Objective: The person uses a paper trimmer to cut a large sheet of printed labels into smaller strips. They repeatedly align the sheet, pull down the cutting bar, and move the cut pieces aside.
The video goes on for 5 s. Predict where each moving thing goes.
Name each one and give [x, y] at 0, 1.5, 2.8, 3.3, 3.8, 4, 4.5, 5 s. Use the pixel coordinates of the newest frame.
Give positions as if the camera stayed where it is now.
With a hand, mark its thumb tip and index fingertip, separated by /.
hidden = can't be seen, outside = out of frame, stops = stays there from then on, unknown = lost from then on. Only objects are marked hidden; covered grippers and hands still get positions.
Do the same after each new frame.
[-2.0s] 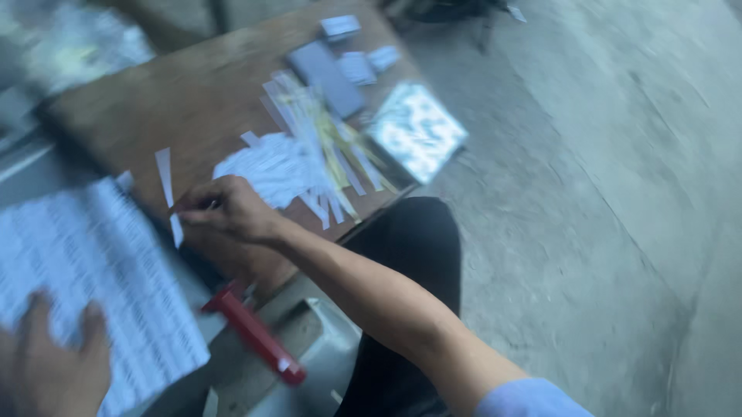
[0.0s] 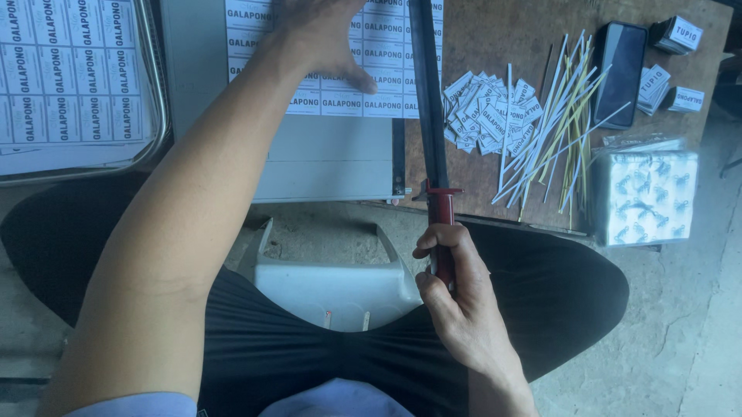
paper trimmer cutting arm with red handle: [437, 174] [438, 176] [422, 180] [446, 159] stops
sheet of printed GALAPONG labels: [330, 46] [337, 51] [338, 52] [333, 47] [363, 31] [367, 33] stops
left hand: [369, 96]/[367, 1] [386, 152]/[402, 109] [385, 153]/[393, 110] [320, 95]/[307, 31] [353, 89]/[334, 11] [357, 88]/[338, 8] [358, 86]/[340, 3] [358, 92]/[339, 2]
right hand: [425, 281]/[422, 250] [427, 273]/[424, 242] [410, 263]/[408, 242] [454, 262]/[441, 217] [438, 263]/[444, 222] [439, 267]/[448, 225] stops

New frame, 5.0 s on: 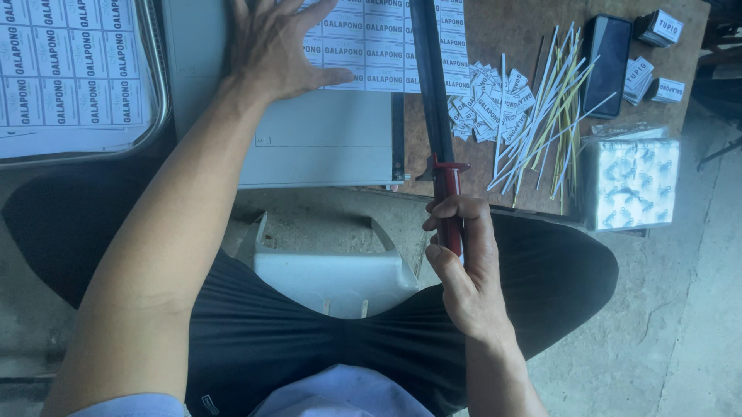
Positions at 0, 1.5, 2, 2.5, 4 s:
paper trimmer cutting arm with red handle: [442, 151] [419, 160] [454, 139] [449, 135] [442, 146]
sheet of printed GALAPONG labels: [363, 31] [361, 30] [377, 43] [406, 30] [403, 32]
left hand: [350, 88]/[332, 0] [350, 88]/outside [332, 102]/[313, 25] [360, 88]/[341, 11] [358, 87]/[336, 9]
right hand: [433, 252]/[439, 212] [407, 247]/[409, 228] [464, 235]/[455, 184] [441, 245]/[452, 189] [429, 247]/[443, 199]

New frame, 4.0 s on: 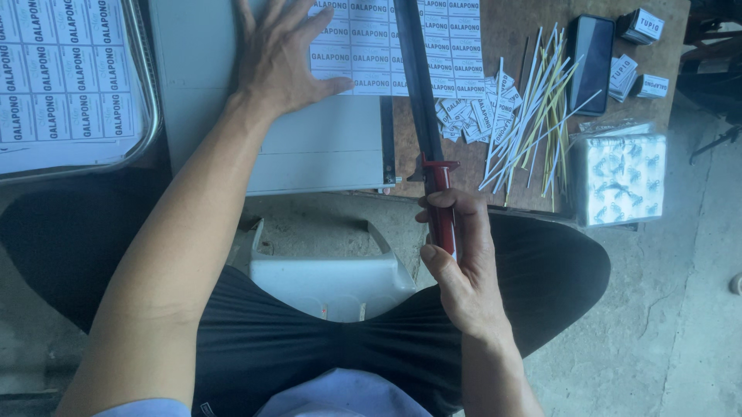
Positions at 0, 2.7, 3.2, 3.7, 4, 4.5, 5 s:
paper trimmer cutting arm with red handle: [431, 148] [385, 177] [390, 177] [388, 176] [415, 150] [396, 151] [398, 152]
sheet of printed GALAPONG labels: [392, 37] [364, 59] [371, 57] [378, 56] [383, 55] [406, 47] [409, 47]
left hand: [349, 92]/[325, 15] [322, 99]/[305, 32] unknown
right hand: [421, 249]/[435, 200] [381, 262]/[379, 243] [382, 260]/[381, 241] [380, 259]/[379, 239] [451, 277]/[431, 215] [392, 272]/[405, 207] [393, 268]/[406, 215]

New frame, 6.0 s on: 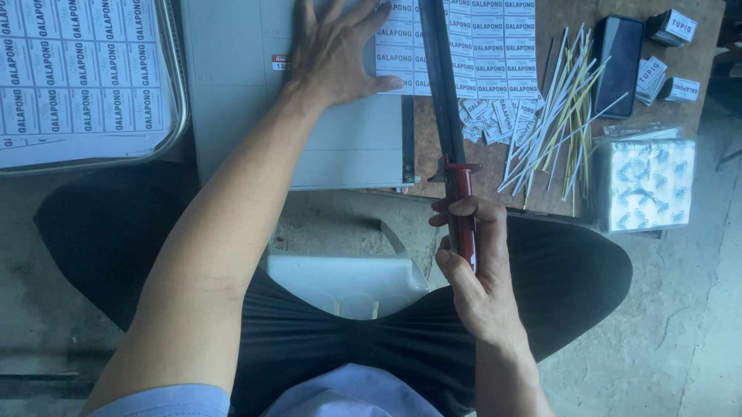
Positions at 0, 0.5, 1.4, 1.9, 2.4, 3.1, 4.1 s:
paper trimmer cutting arm with red handle: [454, 151] [456, 152] [430, 164] [429, 163] [496, 113] [489, 119] [466, 129]
sheet of printed GALAPONG labels: [456, 39] [458, 40] [459, 42] [459, 37] [471, 33] [378, 89] [370, 68]
left hand: [396, 94]/[386, 6] [395, 92]/[388, 3] [396, 89]/[390, 1] [397, 89]/[387, 6] [455, 116]/[454, 104] [340, 76]/[335, 72] [343, 101]/[327, 17]
right hand: [445, 257]/[455, 209] [445, 256]/[453, 213] [417, 250]/[424, 224] [418, 247]/[424, 220] [503, 244]/[483, 182] [475, 249]/[473, 194] [456, 232]/[470, 203]

